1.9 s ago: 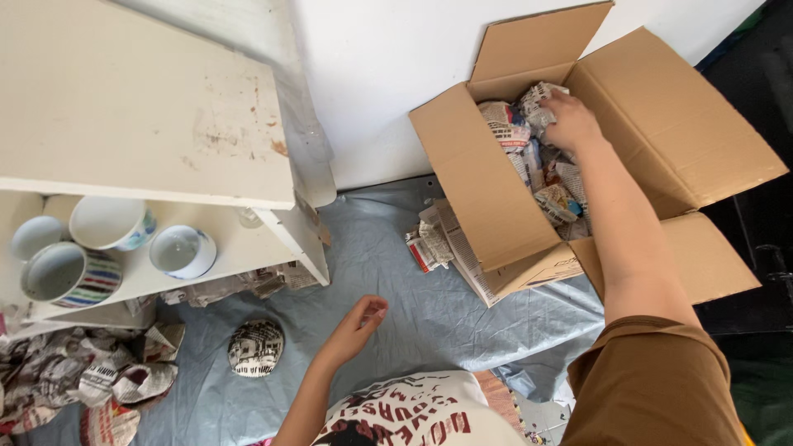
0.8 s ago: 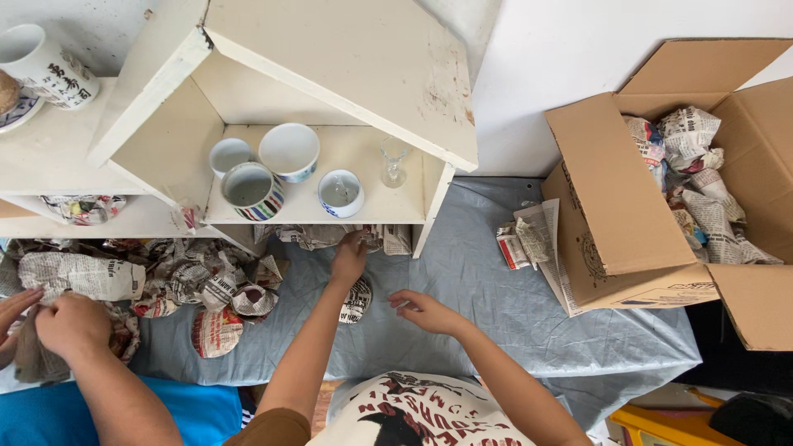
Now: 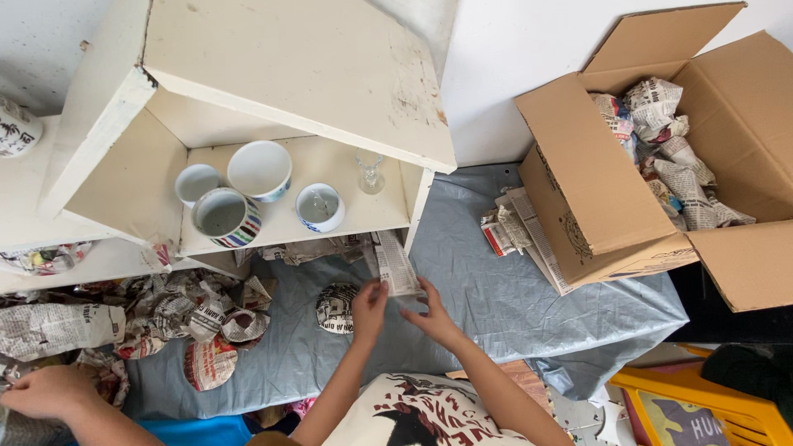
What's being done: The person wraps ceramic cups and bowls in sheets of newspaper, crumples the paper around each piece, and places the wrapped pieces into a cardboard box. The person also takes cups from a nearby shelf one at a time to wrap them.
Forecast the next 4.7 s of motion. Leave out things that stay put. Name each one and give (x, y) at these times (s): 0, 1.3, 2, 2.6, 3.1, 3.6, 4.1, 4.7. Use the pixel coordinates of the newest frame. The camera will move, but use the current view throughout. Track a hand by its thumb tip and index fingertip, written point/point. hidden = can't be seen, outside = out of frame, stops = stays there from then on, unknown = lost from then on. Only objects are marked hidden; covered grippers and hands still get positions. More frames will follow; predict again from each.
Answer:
black-and-white newspaper sheet: (393, 264) (492, 306) (455, 295) (464, 317) (462, 315) (471, 306) stops
left hand: (387, 281)/(390, 283) (459, 320)/(451, 328) (473, 337)/(465, 310) (396, 310)/(395, 313) (390, 320)/(383, 320) (430, 332)/(423, 299) (421, 334)/(412, 301) (411, 339)/(399, 309)
right hand: (408, 310)/(416, 278) (499, 312)/(501, 299) (474, 319)/(473, 317) (555, 309)/(564, 297) (444, 329)/(457, 297) (458, 304)/(467, 281) (308, 262)/(305, 231) (239, 243)/(222, 221)

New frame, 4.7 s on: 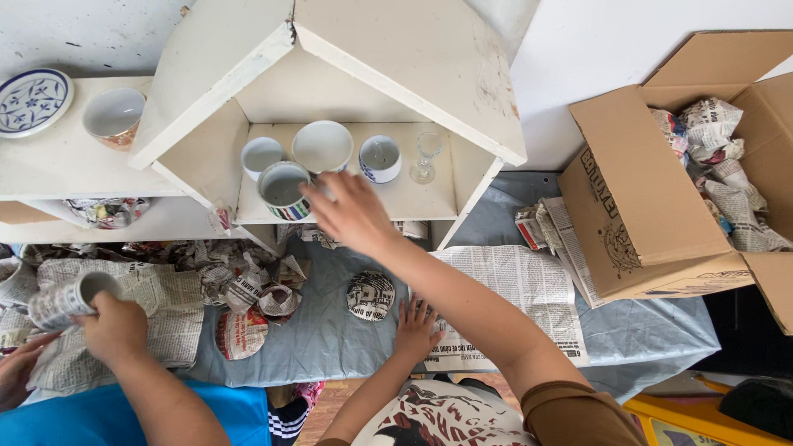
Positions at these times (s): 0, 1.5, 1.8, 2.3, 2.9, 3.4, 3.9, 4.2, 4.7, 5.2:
striped ceramic cup: (286, 191) (511, 309) (513, 307) hidden hidden hidden hidden hidden hidden hidden
black-and-white newspaper sheet: (502, 301) (502, 301) (512, 316) (530, 303) (531, 289) (527, 282) (527, 281) (521, 277) (506, 290) (514, 301)
left hand: (449, 329)/(439, 299) (448, 331)/(425, 299) (450, 313)/(444, 314) (516, 325)/(516, 309) (523, 322)/(519, 316) (526, 325)/(521, 298) (515, 310)/(515, 305) (517, 306)/(505, 280) (517, 270)/(510, 274) (516, 308)/(519, 297)
right hand: (312, 210)/(304, 185) (524, 330)/(526, 310) (558, 342)/(592, 326) (566, 340)/(556, 338) (544, 341)/(529, 315) (528, 321)/(526, 313) (515, 333)/(525, 306) (500, 326)/(508, 296) (511, 332)/(504, 320) (510, 328)/(507, 320)

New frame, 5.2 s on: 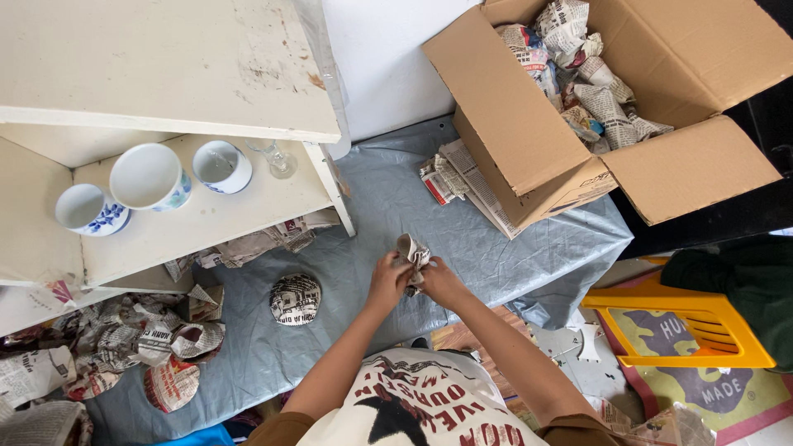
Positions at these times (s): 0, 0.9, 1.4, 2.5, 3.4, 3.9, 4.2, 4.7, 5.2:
black-and-white newspaper sheet: (413, 263) (415, 268) (407, 270) (409, 273) (397, 280) (393, 278) (384, 282) (473, 242) (627, 89)
left hand: (412, 270)/(414, 258) (403, 266)/(399, 247) (431, 307)/(421, 283) (418, 298)/(411, 290) (395, 295)/(389, 280) (386, 240)/(390, 257) (381, 242)/(384, 259) (504, 196)/(488, 216) (620, 45)/(633, 69)
right hand: (417, 290)/(413, 283) (407, 274)/(399, 231) (419, 278)/(415, 253) (415, 274)/(425, 242) (395, 297)/(394, 286) (395, 236)/(385, 253) (387, 256)/(375, 259) (516, 186)/(520, 171) (673, 116)/(699, 31)

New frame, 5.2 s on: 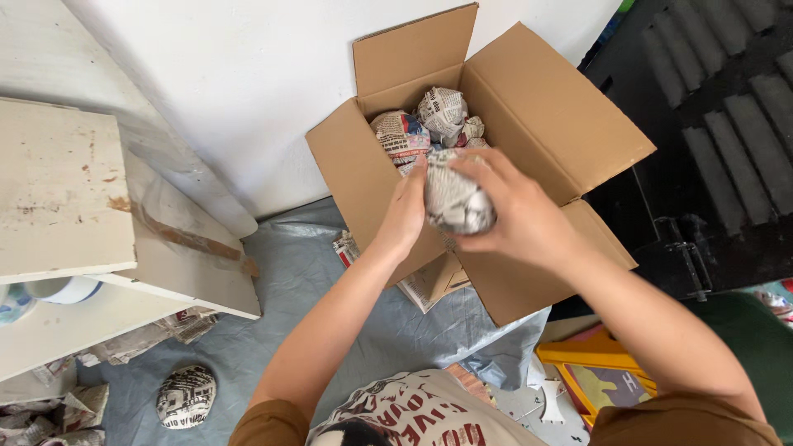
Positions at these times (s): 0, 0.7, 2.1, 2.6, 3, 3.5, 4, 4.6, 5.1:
black-and-white newspaper sheet: (456, 195) (447, 158) stops
newspaper sheet with color photos: hidden hidden hidden hidden hidden hidden hidden (176, 407) (220, 374)
left hand: (421, 163)/(448, 180) (423, 190)/(419, 171) (285, 367)/(288, 355) (186, 408)/(181, 392) (147, 418)/(137, 397) (131, 411)/(132, 395) (135, 409)/(140, 395) (156, 430)/(162, 393) (182, 392)/(193, 383)
right hand: (459, 242)/(454, 167) (448, 178)/(437, 134) (349, 301)/(332, 253) (180, 393)/(175, 372) (135, 374)/(121, 349) (122, 331)/(148, 310) (129, 322)/(142, 317) (198, 408)/(206, 410) (261, 388)/(282, 371)

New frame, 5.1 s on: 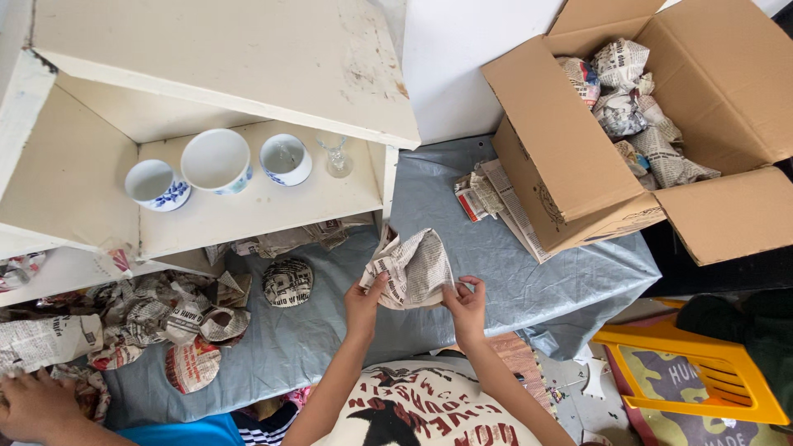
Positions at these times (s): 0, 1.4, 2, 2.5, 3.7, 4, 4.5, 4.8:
newspaper sheet with color photos: (410, 269) (480, 280) (436, 268) (432, 272) (422, 267) (430, 274) (424, 281) (435, 278)
small newspaper scrap: hidden hidden (435, 294) (397, 281) (451, 267) (453, 264) (458, 261) (463, 260)
left hand: (383, 276)/(384, 272) (457, 284)/(435, 236) (410, 262)/(396, 265) (368, 276)/(355, 278) (381, 292)/(360, 296) (381, 298)/(384, 298) (374, 311)/(342, 293) (391, 312)/(394, 288)
right hand: (446, 287)/(461, 277) (485, 247)/(467, 243) (491, 273)/(483, 259) (498, 255)/(522, 237) (454, 262)/(468, 256) (452, 267)/(513, 250) (475, 254)/(510, 237) (431, 292)/(428, 263)

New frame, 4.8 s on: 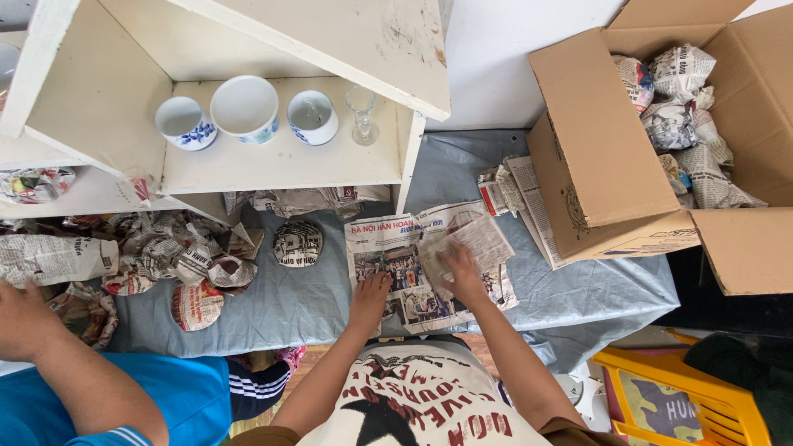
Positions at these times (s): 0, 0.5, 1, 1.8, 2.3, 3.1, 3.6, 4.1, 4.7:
newspaper sheet with color photos: (428, 266) (428, 266) (428, 266) (428, 266) (428, 266) (428, 266) (428, 266) (446, 266) (434, 258)
small newspaper scrap: (467, 251) (443, 272) (455, 269) (455, 269) (455, 269) (455, 269) (455, 269) (455, 269) hidden
small white cup with blue pattern: (312, 118) (312, 118) (312, 118) (312, 118) (310, 116) (435, 249) (441, 265) (446, 271) hidden
left hand: (387, 291)/(394, 269) (402, 294)/(400, 267) (394, 285)/(390, 257) (263, 183)/(231, 161) (315, 139)/(311, 123) (438, 266)/(433, 258) (439, 281)/(441, 271) (437, 288)/(445, 283) (433, 283)/(438, 274)
right hand: (430, 279)/(432, 249) (403, 287)/(410, 253) (402, 298)/(408, 258) (391, 298)/(390, 256) (390, 299)/(394, 253) (406, 291)/(412, 254) (468, 249)/(459, 237) (490, 277)/(506, 276) (463, 284)/(451, 271)

